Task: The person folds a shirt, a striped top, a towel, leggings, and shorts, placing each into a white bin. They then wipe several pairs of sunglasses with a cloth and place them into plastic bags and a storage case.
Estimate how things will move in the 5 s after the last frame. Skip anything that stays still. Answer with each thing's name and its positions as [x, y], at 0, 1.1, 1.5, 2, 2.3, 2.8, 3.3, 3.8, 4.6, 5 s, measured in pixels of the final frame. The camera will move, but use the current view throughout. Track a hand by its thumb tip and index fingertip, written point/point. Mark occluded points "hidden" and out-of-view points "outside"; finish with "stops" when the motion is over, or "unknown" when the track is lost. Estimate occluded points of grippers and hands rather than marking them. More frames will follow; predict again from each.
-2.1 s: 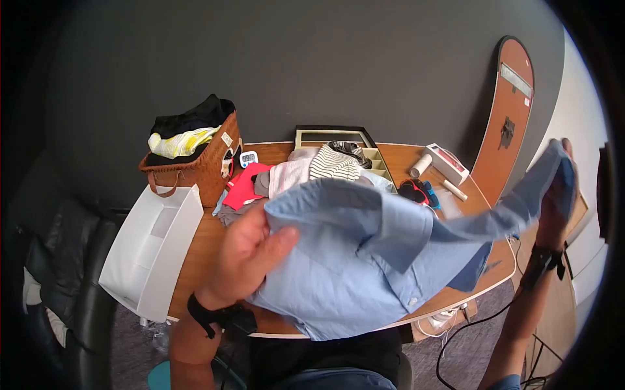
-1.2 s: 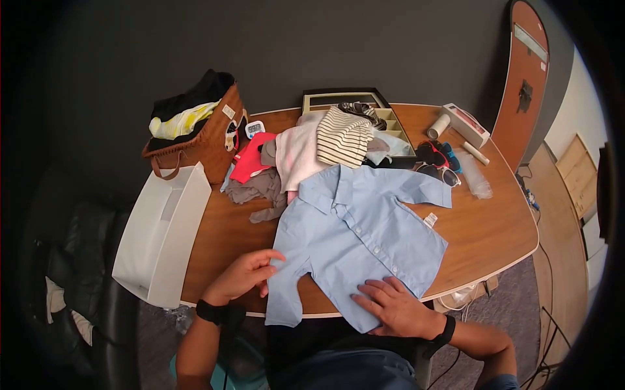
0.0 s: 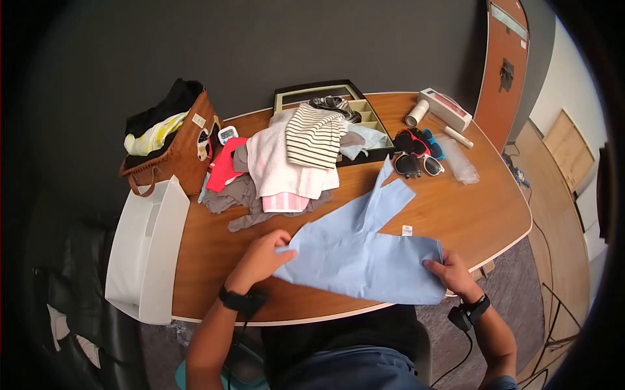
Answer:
light blue button-up shirt: [361, 255] [343, 266] [354, 274] [346, 279] [315, 277] [289, 255] [295, 263] [315, 260] [338, 284] [325, 284]
left hand: [295, 252]/[288, 241] [285, 289]/[281, 271] [282, 287]/[278, 276] [273, 277]/[275, 269] [256, 256]/[259, 250] [247, 219]/[247, 211] [249, 213]/[249, 201] [350, 297]/[360, 280] [322, 283]/[322, 259] [306, 280]/[304, 244]
right hand: [425, 262]/[423, 267] [385, 184]/[387, 181] [426, 222]/[424, 218] [411, 261]/[393, 254] [341, 280]/[321, 263] [304, 285]/[286, 272] [328, 287]/[311, 275] [361, 240]/[342, 252] [355, 273]/[362, 236] [334, 268]/[328, 257]

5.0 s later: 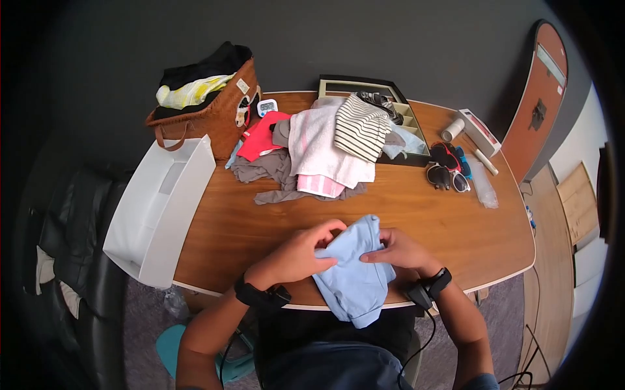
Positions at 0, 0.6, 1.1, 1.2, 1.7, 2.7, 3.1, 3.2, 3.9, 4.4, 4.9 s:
light blue button-up shirt: [354, 273] [260, 202] [141, 180] [149, 181] [172, 183] stops
black and white striped top: [363, 125] [363, 125] [363, 125] [363, 125] [363, 125] [364, 123] [366, 73] [360, 67] [351, 257] [356, 264] [348, 264]
left hand: [335, 266]/[340, 229] [241, 204]/[247, 196] [134, 178]/[138, 173] [144, 181]/[149, 178] [169, 198]/[165, 187] [349, 144]/[357, 126] [356, 32]/[366, 28] [354, 21]/[365, 12] [263, 255]/[268, 250] [266, 254]/[273, 240] [275, 254]/[267, 226]
right hand: [363, 259]/[357, 248] [321, 225]/[314, 218] [312, 236]/[310, 242] [312, 237]/[311, 243] [310, 245]/[308, 246] [316, 244]/[305, 243] [338, 207]/[331, 189] [363, 189]/[347, 176] [430, 252]/[431, 234] [433, 267]/[438, 238] [410, 249]/[411, 244]

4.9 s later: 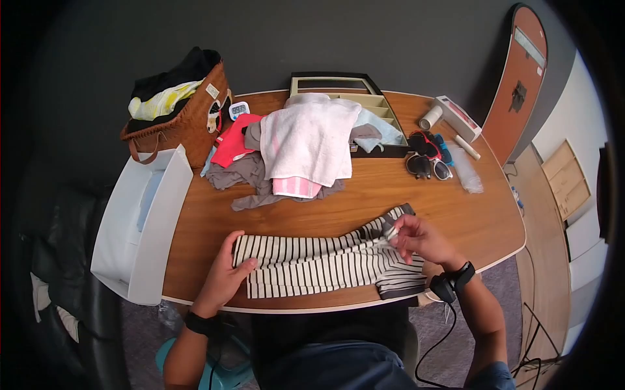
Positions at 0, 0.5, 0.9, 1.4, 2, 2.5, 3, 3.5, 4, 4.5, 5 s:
black and white striped top: [332, 263] [335, 263] [343, 242] [337, 237] [338, 253] [330, 258] [331, 264] [327, 249] [324, 248] [320, 236] [325, 249]
left hand: [255, 260]/[245, 233] [263, 276]/[250, 238] [263, 280]/[247, 237] [261, 260]/[258, 243] [243, 226]/[243, 226] [276, 315]/[292, 306] [266, 312]/[276, 301] [250, 265]/[258, 257] [245, 268]/[254, 263] [243, 258]/[239, 243] [244, 263]/[236, 236]
right hand: [394, 244]/[394, 239] [380, 257]/[373, 233] [382, 174]/[383, 163] [409, 302]/[401, 272] [437, 295]/[428, 286] [433, 295]/[425, 287] [441, 292]/[433, 289] [402, 261]/[395, 238] [406, 274]/[402, 264] [391, 208]/[395, 183] [414, 246]/[408, 220]

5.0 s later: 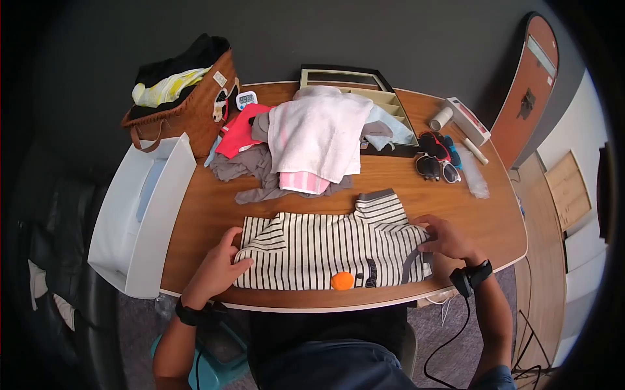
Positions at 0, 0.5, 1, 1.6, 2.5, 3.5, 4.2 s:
left hand: [247, 259]/[239, 231] [251, 259]/[245, 235] [255, 252]/[245, 253] [254, 243]/[241, 234] [334, 283]/[334, 261] [334, 285]/[335, 264] [377, 280]/[376, 261]
right hand: [421, 249]/[416, 222] [421, 254]/[417, 229] [423, 278]/[414, 266] [399, 239]/[403, 220] [419, 269]/[436, 254] [413, 263]/[393, 251] [412, 282]/[411, 259]

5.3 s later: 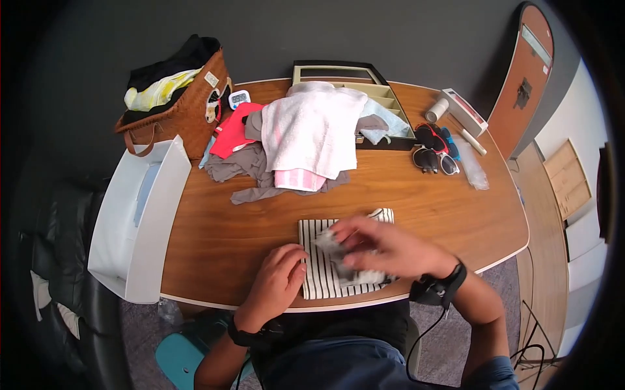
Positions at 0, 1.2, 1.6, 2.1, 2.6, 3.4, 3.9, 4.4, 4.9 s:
black and white striped top: [337, 258] [335, 266] [260, 272] [108, 192] [147, 195] [133, 190] [149, 183] [144, 188] [144, 188]
pink and white towel: [311, 135] [311, 135] [311, 135] [311, 135] [311, 135] [311, 135] [311, 135] [311, 135] [327, 122]
left hand: [305, 269]/[306, 257] [312, 277]/[292, 206] [238, 270]/[240, 258] [94, 181]/[102, 171] [139, 194]/[137, 183] [126, 180]/[133, 173] [142, 183]/[143, 177] [201, 157]/[204, 148] [290, 113]/[294, 105]
right hand: [350, 262]/[337, 233] [357, 257]/[338, 249] [290, 249]/[274, 238] [285, 254]/[274, 250] [286, 256]/[275, 249] [283, 263]/[275, 258] [285, 265]/[276, 258] [286, 260]/[274, 265] [293, 248]/[280, 240]

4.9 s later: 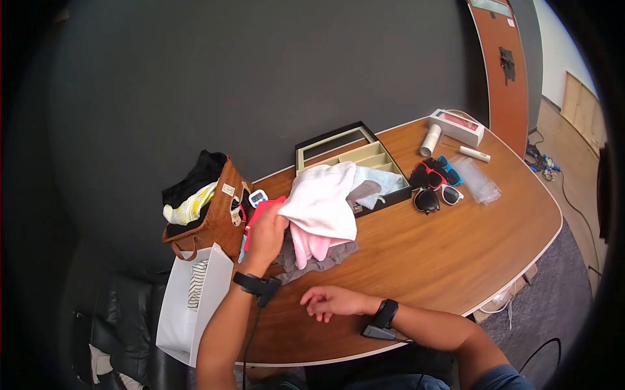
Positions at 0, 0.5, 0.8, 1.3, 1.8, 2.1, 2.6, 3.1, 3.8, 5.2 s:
pink and white towel: [320, 208] [284, 240] [271, 281] [353, 311] [363, 309] [377, 308] [356, 325] [357, 323] [305, 302] [319, 243]
left hand: [282, 216]/[285, 207] [229, 231]/[232, 220] [226, 279]/[235, 255] [255, 247]/[257, 251] [333, 339]/[332, 334] [360, 347]/[370, 339] [288, 301]/[296, 298] [290, 308]/[288, 299] [173, 260]/[168, 241] [202, 232]/[206, 226]
right hand: [312, 314]/[302, 309] [319, 265]/[331, 240] [313, 284]/[304, 264] [366, 263]/[348, 263] [369, 289]/[359, 271] [373, 305]/[357, 276] [383, 291]/[372, 272] [388, 295]/[386, 270] [427, 206]/[413, 172] [423, 165]/[429, 156]

